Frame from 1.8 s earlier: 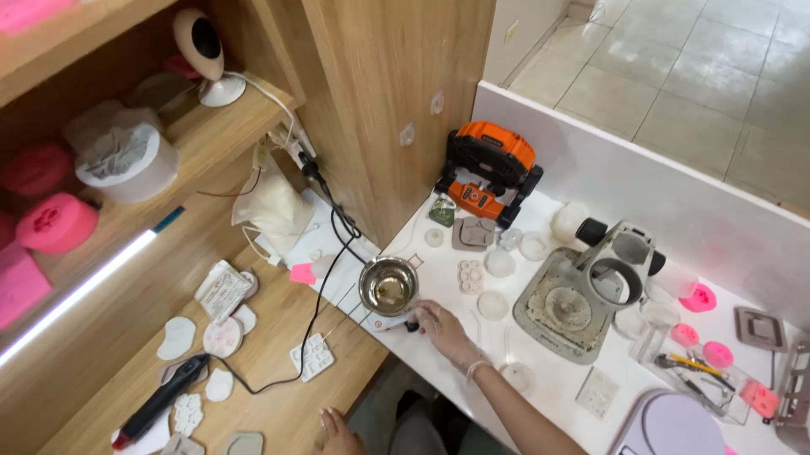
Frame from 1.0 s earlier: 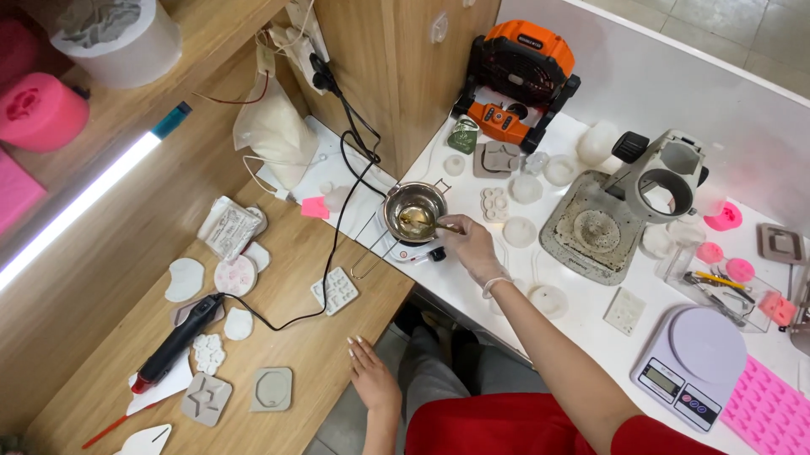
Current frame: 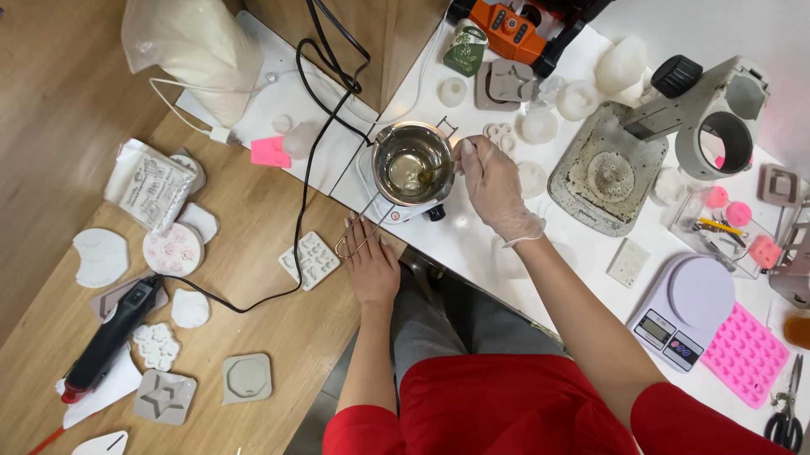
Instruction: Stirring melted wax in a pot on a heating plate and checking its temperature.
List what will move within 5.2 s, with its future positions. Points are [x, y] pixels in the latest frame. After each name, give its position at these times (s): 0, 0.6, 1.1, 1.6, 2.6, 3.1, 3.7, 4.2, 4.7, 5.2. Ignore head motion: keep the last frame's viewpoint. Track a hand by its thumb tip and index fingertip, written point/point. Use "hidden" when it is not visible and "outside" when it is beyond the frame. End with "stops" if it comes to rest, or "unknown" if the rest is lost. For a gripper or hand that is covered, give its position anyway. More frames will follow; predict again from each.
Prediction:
right hand: [468, 142]/[454, 157] [468, 142]/[457, 155] [470, 143]/[459, 157] [462, 143]/[455, 160] [452, 153]/[446, 171] [454, 156]/[449, 175] [453, 149]/[447, 168] [454, 146]/[452, 161] [454, 141]/[450, 155] [440, 153]/[441, 162]

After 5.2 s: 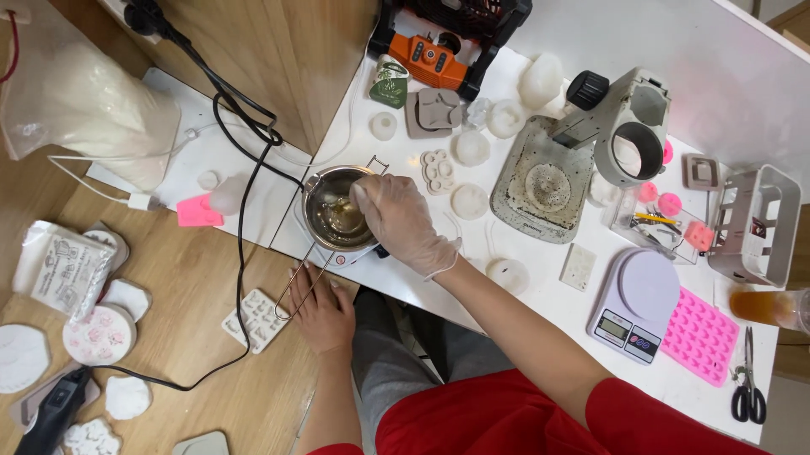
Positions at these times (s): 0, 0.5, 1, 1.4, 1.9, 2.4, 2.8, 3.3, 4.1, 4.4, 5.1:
gold metal stirring spoon: [349, 202] [362, 205] [358, 201] [357, 204] [360, 196] [359, 192] [357, 190] [353, 198] [369, 204] stops
right hand: [358, 188]/[363, 196] [366, 182]/[369, 192] [368, 182]/[369, 192] [364, 186]/[368, 194] [369, 188]/[367, 192] [368, 187]/[369, 186] [368, 188]/[367, 190] [368, 181]/[365, 191] [378, 183]/[382, 199] stops

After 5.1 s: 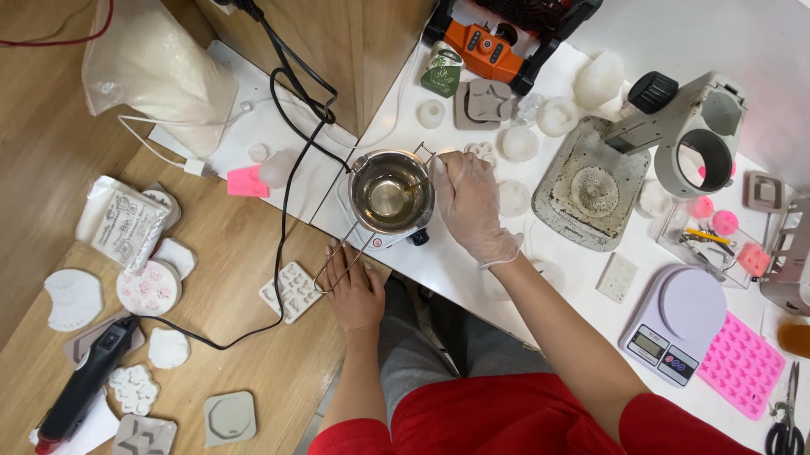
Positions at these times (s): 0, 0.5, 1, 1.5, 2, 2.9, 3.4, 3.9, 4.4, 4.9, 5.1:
gold metal stirring spoon: [423, 185] [418, 192] [416, 195] [409, 198] [402, 193] [404, 196] [408, 205] [405, 202] [415, 202] [412, 197] [407, 196]
right hand: [437, 160]/[436, 179] [427, 169]/[429, 186] [425, 173]/[428, 189] [411, 176]/[418, 190] [409, 174]/[414, 187] [415, 178]/[419, 196] [421, 181]/[423, 197] [417, 183]/[417, 199] [429, 177]/[429, 192] [423, 180]/[424, 195] [417, 180]/[419, 195]

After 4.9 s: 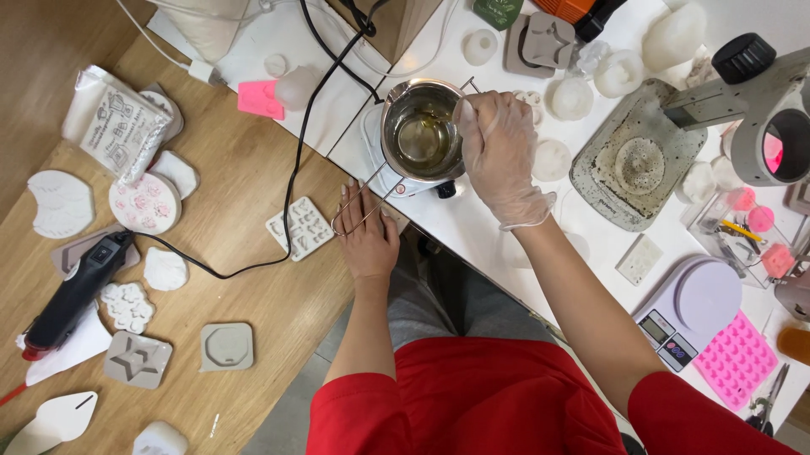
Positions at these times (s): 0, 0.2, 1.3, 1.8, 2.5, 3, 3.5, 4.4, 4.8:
right hand: [464, 102]/[461, 122] [457, 103]/[455, 121] [454, 105]/[454, 106] [456, 106]/[455, 126] [488, 98]/[467, 119] [497, 97]/[471, 117] [493, 95]/[467, 111] [487, 98]/[461, 116] [487, 97]/[463, 118]

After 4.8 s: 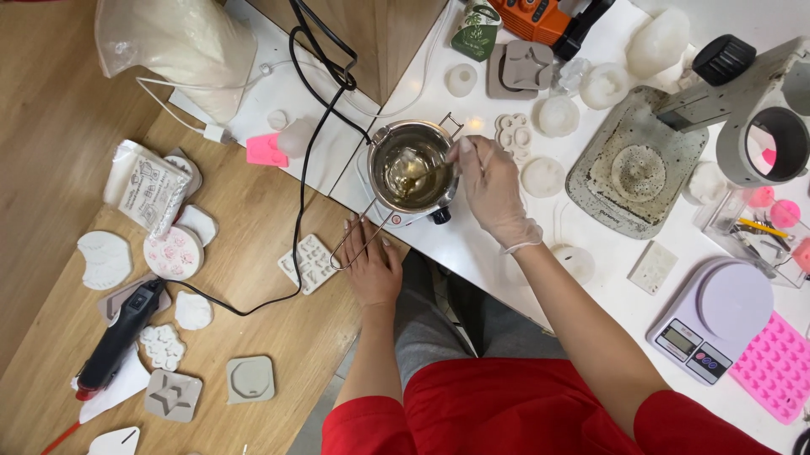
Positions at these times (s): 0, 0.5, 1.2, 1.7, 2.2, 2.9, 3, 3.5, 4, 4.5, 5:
gold metal stirring spoon: [433, 171] [428, 173] [439, 158] [439, 169] [437, 164] [441, 166] [439, 152] [444, 164] [436, 157] [434, 147] [431, 160]

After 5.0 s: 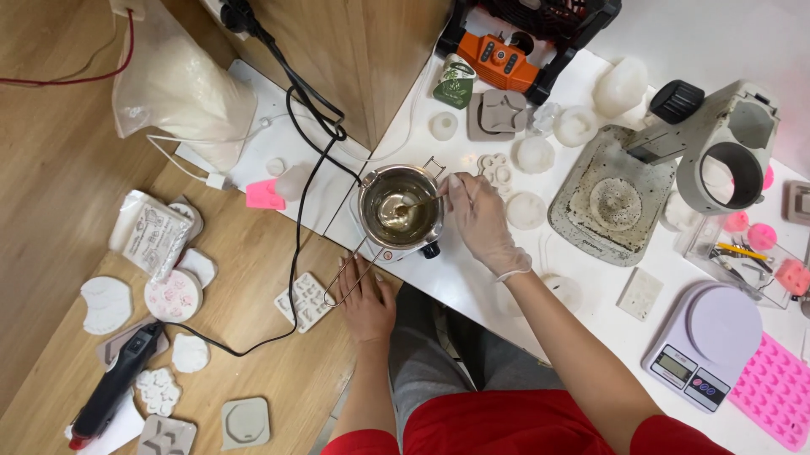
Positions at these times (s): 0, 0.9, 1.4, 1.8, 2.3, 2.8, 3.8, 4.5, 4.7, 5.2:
gold metal stirring spoon: [423, 203] [417, 216] [424, 197] [415, 202] [426, 209] [408, 216] [416, 206] [423, 207] stops

